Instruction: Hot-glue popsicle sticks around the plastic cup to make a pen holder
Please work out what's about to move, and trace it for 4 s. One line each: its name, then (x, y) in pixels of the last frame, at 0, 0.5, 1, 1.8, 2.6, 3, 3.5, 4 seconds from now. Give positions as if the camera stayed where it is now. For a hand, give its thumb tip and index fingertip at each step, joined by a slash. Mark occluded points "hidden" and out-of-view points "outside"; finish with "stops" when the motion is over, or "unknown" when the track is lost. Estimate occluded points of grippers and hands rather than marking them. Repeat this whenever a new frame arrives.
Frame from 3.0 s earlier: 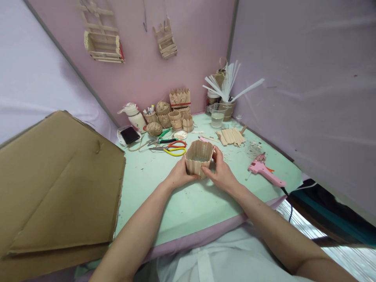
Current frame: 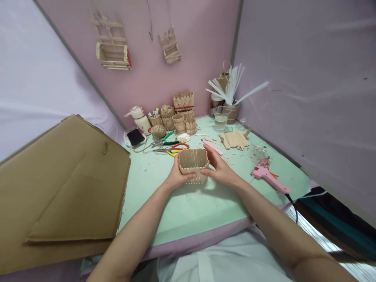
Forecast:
stick-covered square plastic cup: (193, 165) (193, 165) (194, 166) (183, 160) (178, 153) (181, 156) (181, 159) (183, 159)
left hand: (197, 176)/(186, 152) (198, 177)/(186, 153) (198, 177)/(186, 153) (176, 159)/(181, 152) (173, 158)/(172, 149) (182, 168)/(171, 147) (184, 170)/(172, 146) (186, 171)/(173, 147)
right hand: (200, 170)/(203, 144) (201, 169)/(205, 171) (203, 173)/(201, 168) (190, 167)/(199, 139) (179, 159)/(183, 146) (181, 159)/(186, 141) (188, 161)/(198, 139) (221, 141)/(235, 134)

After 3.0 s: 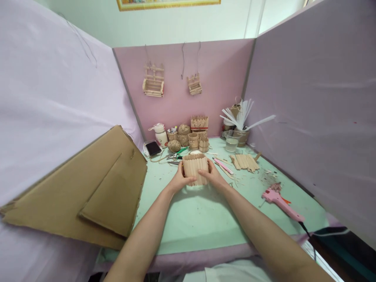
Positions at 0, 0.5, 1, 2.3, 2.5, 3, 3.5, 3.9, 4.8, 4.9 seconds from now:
stick-covered square plastic cup: (196, 169) (196, 172) (197, 172) (199, 174) (201, 175) (202, 174) (204, 179) stops
pink hot glue gun: (280, 202) (280, 202) (280, 202) (277, 181) (276, 181) (281, 182) stops
pile of popsicle sticks: (244, 162) (244, 162) (240, 160) (252, 159) stops
left hand: (197, 179)/(188, 159) (198, 182)/(188, 159) (200, 183)/(189, 160) (201, 187)/(190, 160) (201, 191)/(193, 162) (205, 190)/(195, 162) (185, 166)/(186, 159) (175, 159)/(178, 169) (182, 169)/(183, 167) (182, 170)/(183, 167)
right hand: (197, 171)/(201, 157) (204, 174)/(212, 155) (232, 161)/(246, 156) (280, 183)/(286, 186) (275, 181)/(282, 178) (206, 188)/(211, 156) (218, 174)/(218, 156) (225, 162)/(223, 172) (222, 168)/(222, 166) (222, 168)/(222, 166)

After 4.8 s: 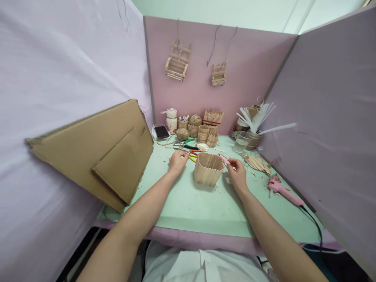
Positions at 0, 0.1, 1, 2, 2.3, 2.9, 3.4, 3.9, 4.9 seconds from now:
large ball of jute twine: (195, 121) (195, 121) (195, 121) (194, 121) (196, 112) (180, 68) (169, 140) (166, 140) (166, 144)
left hand: (187, 155)/(189, 154) (188, 156)/(189, 154) (186, 156)/(188, 160) (187, 156)/(189, 160) (187, 156)/(189, 160) (172, 139)/(170, 138) (156, 137)/(165, 134) (155, 136)/(165, 133) (158, 139)/(165, 136)
right hand: (228, 163)/(228, 161) (228, 163)/(228, 161) (229, 129)/(227, 128) (198, 124)/(191, 118) (199, 115)/(194, 108) (177, 83)/(180, 60) (174, 151)/(170, 129) (212, 156)/(206, 140) (211, 156)/(206, 138)

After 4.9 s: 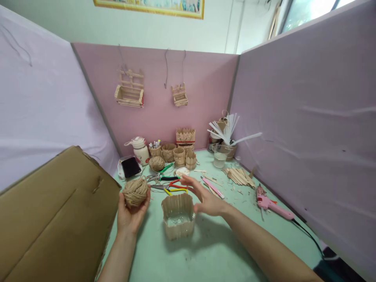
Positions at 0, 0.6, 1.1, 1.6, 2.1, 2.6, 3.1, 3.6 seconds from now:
large ball of jute twine: (136, 192) (144, 199) (132, 200) (134, 196) (136, 197) stops
left hand: (121, 191)/(132, 181) (134, 194)/(147, 185) (125, 191)/(134, 185) (123, 192)/(134, 183) (121, 196)/(132, 185) stops
right hand: (192, 211)/(182, 178) (193, 187)/(194, 191) (196, 186)/(195, 194) (197, 184)/(197, 192) (181, 156)/(179, 156) (171, 150)/(169, 147) (184, 138)/(184, 136) (183, 138)/(179, 134)

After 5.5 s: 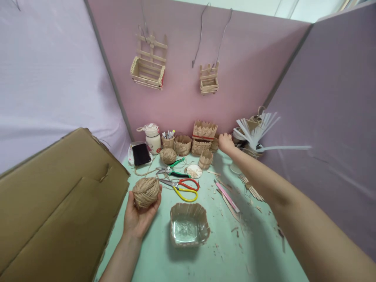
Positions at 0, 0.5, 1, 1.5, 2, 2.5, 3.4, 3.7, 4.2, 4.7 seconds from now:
stick-covered square plastic cup: (189, 225) (189, 225) (189, 225) (189, 225) (189, 225) (189, 225) (189, 232) (207, 220) (201, 268) (201, 268)
large ball of jute twine: (146, 192) (147, 193) (148, 193) (148, 193) (148, 193) (149, 192) (151, 194) (156, 195) (164, 209) (151, 223)
small jagged-top stick holder: (206, 159) (206, 161) (225, 132) (220, 132) (220, 132) (218, 133) (224, 136) stops
left hand: (132, 189)/(145, 179) (133, 189)/(146, 179) (134, 190)/(145, 179) (133, 190)/(144, 179) (133, 190)/(145, 179) (135, 188)/(147, 179) (138, 187)/(150, 179) (141, 188)/(155, 179) (151, 198)/(170, 188) (132, 202)/(167, 191)
right hand: (217, 143)/(218, 140) (212, 160)/(211, 161) (231, 132)/(228, 132) (225, 129)/(222, 129) (224, 128)/(221, 127) (223, 136)/(219, 122) (196, 264)/(196, 196) (208, 233)/(215, 187) (187, 239)/(183, 219) (220, 249)/(215, 251)

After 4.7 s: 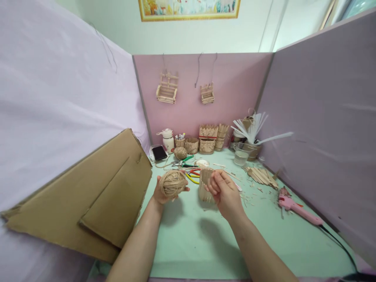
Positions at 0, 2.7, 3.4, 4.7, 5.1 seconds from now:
large ball of jute twine: (173, 183) hidden (175, 170) stops
right hand: (214, 172)/(213, 180) (213, 241)/(213, 255) (196, 202)/(195, 208) (201, 186)/(199, 185) (197, 185)/(196, 190)

